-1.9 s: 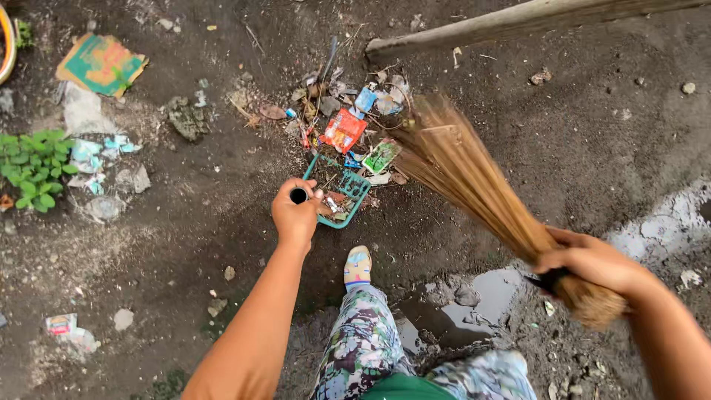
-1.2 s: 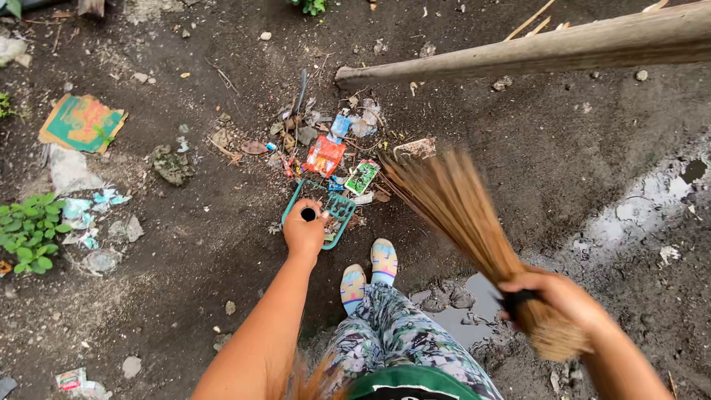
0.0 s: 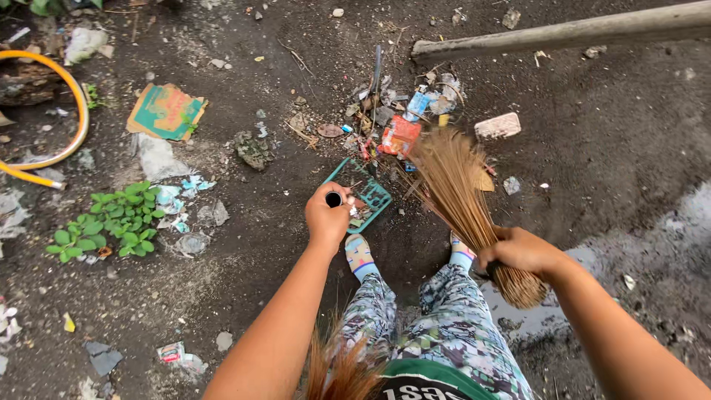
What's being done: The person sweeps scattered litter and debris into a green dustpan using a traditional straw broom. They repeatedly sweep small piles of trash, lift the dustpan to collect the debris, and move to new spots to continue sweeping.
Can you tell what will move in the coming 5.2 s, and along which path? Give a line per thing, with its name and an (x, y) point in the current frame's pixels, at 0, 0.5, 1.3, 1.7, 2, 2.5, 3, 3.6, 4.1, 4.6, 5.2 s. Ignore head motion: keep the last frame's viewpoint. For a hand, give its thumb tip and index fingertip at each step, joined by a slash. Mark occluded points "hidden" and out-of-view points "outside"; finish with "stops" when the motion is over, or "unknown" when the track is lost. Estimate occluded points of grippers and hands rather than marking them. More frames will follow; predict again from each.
straw stick broom: (472, 217) (568, 228) (510, 197) (582, 215) (497, 140) (537, 195) (457, 230) (413, 236) (437, 205) (376, 249) (493, 231)
green long-handled dustpan: (353, 197) (365, 200) (377, 193) (378, 192) (375, 192) (363, 192) (357, 196) (348, 199) (346, 202) stops
left hand: (349, 203)/(343, 203) (369, 212)/(362, 208) (409, 201)/(402, 196) (408, 198)/(402, 193) (395, 204)/(389, 198) (386, 202)/(382, 197) (370, 213)/(363, 209) (359, 227)/(360, 217) (353, 225)/(356, 221) (350, 215)/(351, 211) (360, 217)/(350, 216)
right hand: (486, 262)/(479, 247) (553, 264)/(554, 269) (502, 233)/(512, 219) (594, 272)/(599, 239) (489, 196)/(494, 185) (573, 268)/(575, 197) (495, 296)/(501, 244) (414, 259)/(414, 269) (421, 227)/(423, 236) (386, 274)/(391, 280) (513, 261)/(513, 261)

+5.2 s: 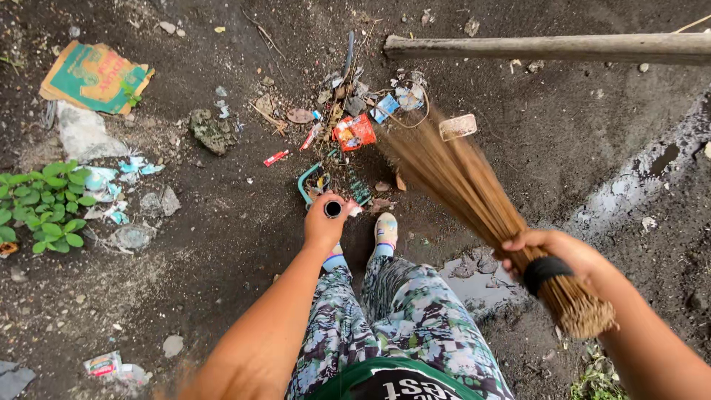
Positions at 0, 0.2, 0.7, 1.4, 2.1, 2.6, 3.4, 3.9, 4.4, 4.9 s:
straw stick broom: (489, 217) (475, 152) (459, 193) (473, 180) (465, 194) (388, 79) (367, 87) (451, 118) (349, 178) (331, 190)
green long-handled dustpan: (331, 189) (332, 187) (330, 183) (326, 186) (314, 183) (285, 171) (277, 166) (277, 175) (275, 177) (264, 186)
red snack wrapper: (353, 132) (353, 132) (354, 127) (340, 150) (317, 152) (300, 154) (300, 154) (300, 154) hidden hidden
blue sachet wrapper: (384, 108) (384, 108) (374, 119) (381, 115) (332, 147) (332, 191) stops
left hand: (351, 204)/(340, 202) (344, 193)/(332, 194) (349, 188)/(336, 186) (331, 192)/(321, 191) (316, 191)/(305, 190) (302, 178)/(291, 177) (295, 168)/(284, 169) (292, 180)/(280, 178) (301, 178)/(291, 175) (293, 174)/(283, 169)
right hand: (511, 243)/(503, 244) (472, 184)/(472, 185) (492, 226)/(486, 200) (509, 207)/(496, 185) (496, 229)/(483, 201) (385, 116)/(391, 121) (387, 123)/(394, 124) (489, 139)/(479, 123) (372, 214)/(374, 211) (346, 218)/(347, 219)

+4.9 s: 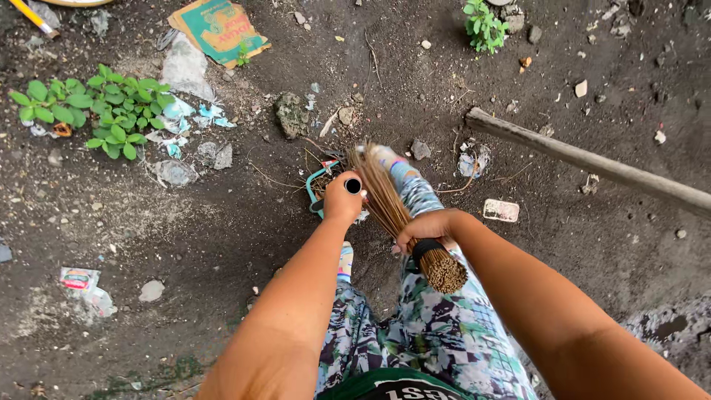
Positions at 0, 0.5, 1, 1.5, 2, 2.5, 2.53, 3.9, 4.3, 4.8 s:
straw stick broom: (400, 220) (406, 252) (451, 156) (449, 270) (434, 266) (514, 301) (511, 294) (536, 263) (600, 294) (594, 244)
green long-handled dustpan: (336, 189) (327, 190) (316, 199) (322, 207) (354, 204) (389, 209) (391, 209) (478, 206) (483, 207) (492, 201)
pale pink phone case: (501, 210) (501, 210) (501, 210) (501, 210) (501, 210) (501, 210) (501, 210) (501, 210) (519, 213) (568, 201)
left hand: (365, 190)/(359, 182) (352, 203)/(344, 197) (328, 213)/(317, 208) (333, 208)/(325, 198) (360, 213)/(355, 205) (389, 217)/(385, 211) (392, 218)/(388, 211) (479, 221)/(478, 216) (486, 222)/(486, 212) (504, 213)/(505, 191)
right hand: (404, 251)/(401, 252) (420, 281)/(422, 264) (456, 198)/(462, 190) (465, 320)/(472, 274) (428, 301)/(437, 287) (499, 334)/(506, 321) (491, 326)/(494, 316) (523, 302)/(526, 291) (591, 333)/(594, 319) (592, 264)/(578, 258)

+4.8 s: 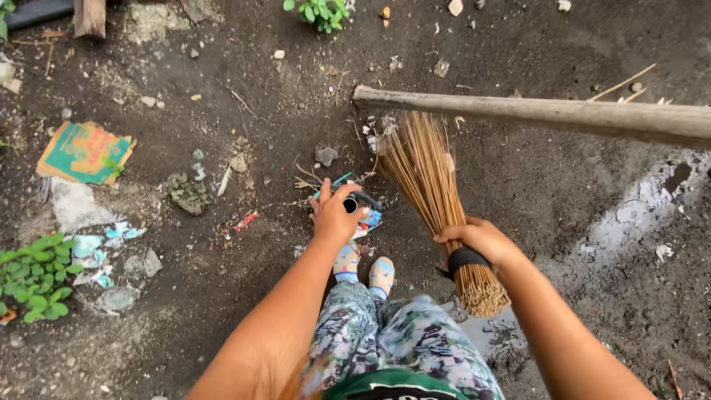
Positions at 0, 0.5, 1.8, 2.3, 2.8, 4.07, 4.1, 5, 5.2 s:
straw stick broom: (442, 211) (389, 189) (469, 187) (511, 211) (449, 193) (358, 161) (357, 163) (470, 176) (443, 197)
green long-handled dustpan: (349, 207) (340, 197) (338, 200) (344, 203) (353, 206) (333, 206) (331, 206) (334, 210) (340, 209)
pale pink phone case: (421, 168) (388, 145) (388, 145) (388, 145) (403, 125) hidden hidden (397, 193) (397, 193)
left hand: (366, 212)/(357, 190) (354, 199)/(349, 178) (359, 209)/(351, 195) (362, 208)/(354, 199) (363, 204)/(354, 196) (349, 178)/(341, 169) (348, 177)/(340, 168) (358, 211)/(350, 210) (361, 210)/(351, 211)
right hand: (440, 238)/(441, 228) (386, 200)/(386, 205) (459, 216)/(464, 212) (533, 241)/(527, 215) (480, 228)/(468, 206) (346, 174)/(346, 180) (346, 174)/(345, 179) (489, 200)/(482, 182) (453, 221)/(455, 213)

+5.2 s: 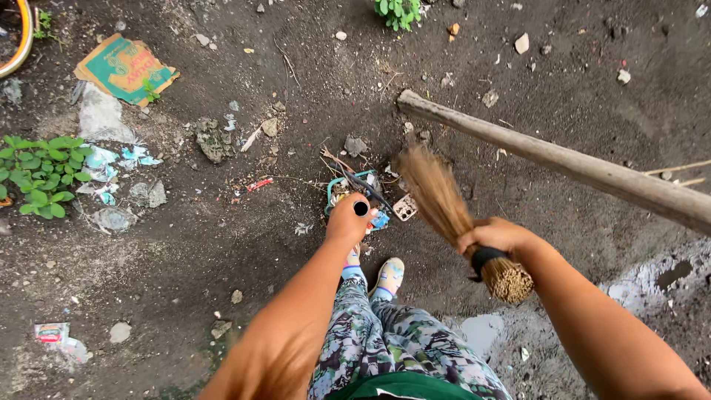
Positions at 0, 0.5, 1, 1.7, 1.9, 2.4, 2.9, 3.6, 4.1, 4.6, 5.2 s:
straw stick broom: (458, 222) (546, 245) (489, 249) (410, 236) (417, 240) (489, 203) (471, 218) (376, 250) (449, 238) (395, 238) (429, 213)
green long-handled dustpan: (355, 202) (365, 204) (364, 203) (350, 210) (340, 210) (326, 210) (319, 204) (313, 213) (316, 214) (317, 213) (314, 232)
blue sachet wrapper: (380, 220) (380, 220) (380, 220) (364, 225) (360, 227) (348, 230) (344, 222) (342, 223) (340, 224) (339, 225) (353, 221)
left hand: (375, 210)/(365, 208) (384, 215)/(372, 214) (386, 219)/(375, 216) (378, 217)/(365, 214) (352, 209)/(342, 208) (328, 204)/(318, 204) (328, 200)/(317, 201) (331, 207)/(322, 208) (326, 209)/(316, 212) (324, 210)/(312, 216) (280, 215)/(285, 227)
right hand: (461, 247)/(463, 240) (553, 269)/(552, 258) (496, 257)/(491, 262) (405, 226)/(399, 238) (421, 232)/(416, 243) (496, 220)/(503, 227) (494, 234)/(499, 241) (374, 260)/(380, 261) (454, 254)/(454, 239) (393, 256)/(399, 246) (449, 222)/(444, 223)

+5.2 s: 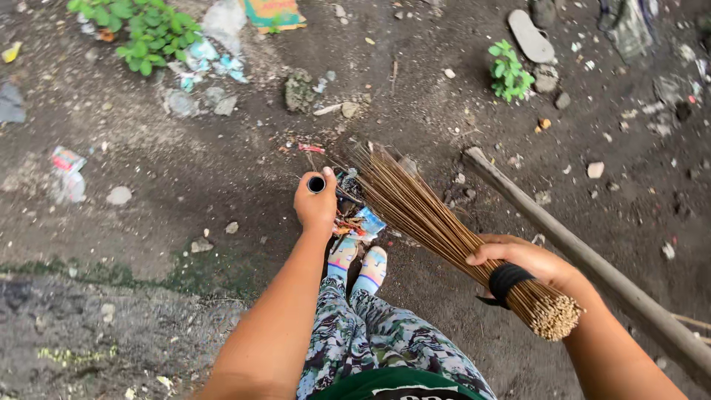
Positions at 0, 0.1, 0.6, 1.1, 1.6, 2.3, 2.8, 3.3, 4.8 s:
straw stick broom: (455, 239) (452, 232) (302, 143) (69, 66) outside outside outside outside outside
green long-handled dustpan: (344, 203) (335, 204) (204, 176) outside outside outside outside outside outside
blue sachet wrapper: (370, 222) (362, 219) (236, 173) (27, 133) outside outside outside outside outside
left hand: (329, 172)/(324, 185) (315, 169)/(312, 184) (160, 138)/(174, 159) outside outside outside outside outside outside
right hand: (469, 253)/(461, 256) (466, 243)/(457, 246) (314, 140)/(317, 147) (85, 56)/(91, 63) outside outside outside outside outside

